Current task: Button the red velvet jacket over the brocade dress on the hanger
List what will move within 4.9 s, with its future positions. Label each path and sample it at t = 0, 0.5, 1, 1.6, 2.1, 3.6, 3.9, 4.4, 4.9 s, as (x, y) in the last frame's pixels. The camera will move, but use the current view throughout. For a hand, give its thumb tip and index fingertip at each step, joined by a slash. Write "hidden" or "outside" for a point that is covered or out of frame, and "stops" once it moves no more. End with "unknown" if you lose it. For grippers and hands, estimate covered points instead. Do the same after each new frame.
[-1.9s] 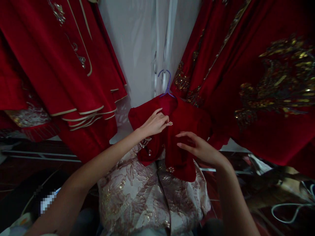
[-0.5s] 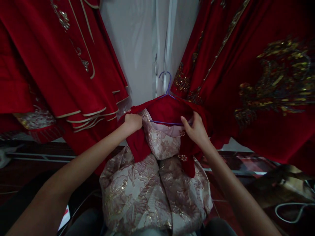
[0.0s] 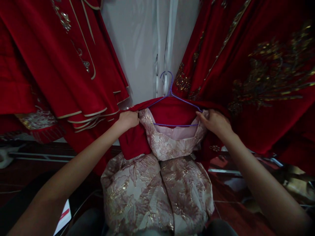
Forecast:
red velvet jacket: (165, 117) (148, 132) (143, 145) stops
pink-gold brocade dress: (160, 178) (161, 178) (162, 180) (163, 181) (165, 182) (161, 186) (162, 187) (163, 184) (161, 180)
left hand: (138, 119)/(137, 115) (131, 115)/(134, 120) (137, 116)/(139, 115) (129, 113)/(131, 109) (137, 132)/(138, 132) (170, 140)/(170, 140) (177, 139)/(177, 140) (144, 125)/(146, 127) (122, 121)/(123, 121)
right hand: (197, 114)/(206, 115) (208, 107)/(207, 112) (207, 111)/(207, 114) (208, 132)/(206, 135) (219, 130)/(217, 133) (222, 127)/(222, 128) (207, 112)/(207, 113) (199, 112)/(200, 119) (201, 111)/(201, 117)

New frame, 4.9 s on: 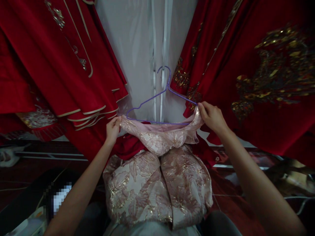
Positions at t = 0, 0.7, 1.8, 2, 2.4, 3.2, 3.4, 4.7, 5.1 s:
red velvet jacket: (132, 144) (132, 144) (133, 140) (132, 135) (156, 119) (154, 117) (160, 116) (167, 115) (168, 115)
pink-gold brocade dress: (159, 174) (160, 174) (161, 174) (161, 174) (161, 177) (160, 186) stops
purple wire hanger: (166, 102) (167, 102) (167, 102) (167, 102) (166, 104) (167, 90) stops
left hand: (121, 118)/(123, 118) (127, 114)/(128, 113) (132, 127)/(132, 127) (130, 109)/(130, 112) (157, 97)/(155, 101) (150, 108)/(150, 111) (150, 108)/(150, 111) (154, 112)/(151, 113) (150, 110)/(147, 110)

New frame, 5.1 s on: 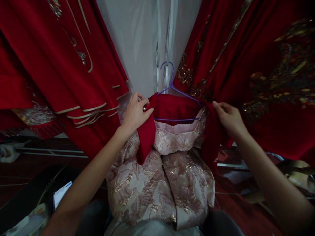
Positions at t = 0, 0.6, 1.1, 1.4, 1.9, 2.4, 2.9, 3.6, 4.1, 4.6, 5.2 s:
red velvet jacket: (172, 113) (172, 118) (172, 121) (172, 122) (172, 121) (174, 122) (176, 121) (175, 119) (175, 125) stops
left hand: (153, 108)/(150, 107) (170, 128)/(170, 123) (169, 128)/(170, 126) (170, 131)/(172, 129) (173, 129)/(174, 129) (172, 130)/(173, 131) (175, 127)/(175, 128) (175, 129)/(177, 125) (166, 135)/(167, 134) (155, 131)/(150, 129) (155, 131)/(154, 131)
right hand: (213, 102)/(211, 108) (176, 119)/(176, 119) (176, 129)/(176, 123) (177, 126)/(176, 121) (177, 127)/(176, 119) (176, 128)/(175, 121) (179, 129)/(181, 119) (190, 131)/(189, 127) (172, 141)/(171, 137) (166, 142)/(172, 138) (159, 133)/(159, 133)

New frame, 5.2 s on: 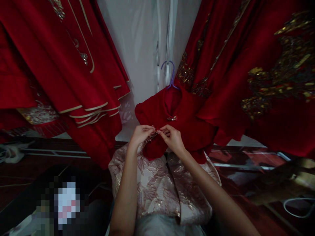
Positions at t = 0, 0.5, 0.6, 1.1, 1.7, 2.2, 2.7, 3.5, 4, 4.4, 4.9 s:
left hand: (155, 129)/(155, 129) (156, 131)/(155, 130) (156, 132)/(155, 130) (153, 150)/(155, 144) (158, 153)/(160, 150) (157, 153)/(159, 152) (159, 150)/(159, 150) (154, 149)/(156, 145) (161, 153)/(158, 148) (162, 150)/(159, 144) (161, 133)/(161, 133)
right hand: (160, 131)/(160, 132) (159, 129)/(160, 130) (160, 130)/(160, 130) (179, 144)/(176, 143) (171, 155)/(171, 149) (166, 154)/(168, 151) (162, 147)/(163, 145) (168, 141)/(168, 140) (169, 151)/(169, 148) (164, 149)/(163, 145) (170, 151)/(169, 148)

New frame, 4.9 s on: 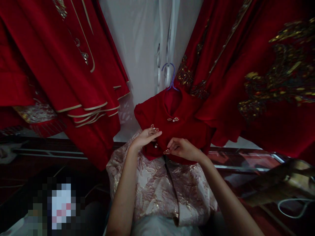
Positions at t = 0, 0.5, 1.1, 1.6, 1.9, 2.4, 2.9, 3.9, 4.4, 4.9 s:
red velvet jacket: (173, 126) (173, 126) (173, 126) (174, 127) (177, 126) (177, 128) (178, 128) (174, 112) (174, 110) (164, 118)
pink-gold brocade dress: (162, 185) (162, 185) (162, 185) (162, 185) (162, 185) (162, 185) (162, 185) (162, 185) (162, 185) (168, 174)
left hand: (161, 134)/(160, 134) (157, 129)/(157, 130) (158, 130)/(156, 138) (165, 128)/(167, 123) (173, 124)/(175, 118) (176, 121)/(175, 118) (178, 121)/(176, 120) (154, 122)/(148, 126) (147, 111)/(142, 108) (142, 113)/(143, 114)
right hand: (170, 151)/(168, 149) (172, 151)/(170, 148) (170, 157)/(168, 154) (180, 165)/(178, 161) (183, 164)/(180, 160) (183, 162)/(180, 158) (181, 159)/(179, 156) (177, 117)/(190, 108) (200, 106)/(206, 105) (210, 106)/(211, 112)

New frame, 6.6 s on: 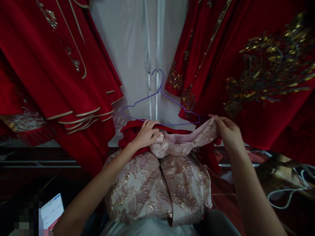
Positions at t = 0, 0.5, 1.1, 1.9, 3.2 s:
pink-gold brocade dress: (159, 178) (159, 177) (158, 172) stops
left hand: (161, 134)/(160, 136) (161, 136)/(161, 137) (129, 114)/(131, 118) (121, 114)/(125, 115) (139, 102)/(139, 105)
right hand: (214, 116)/(212, 118) (216, 112)/(213, 114) (192, 104)/(193, 106) (191, 104)/(194, 107) (191, 107)/(195, 111)

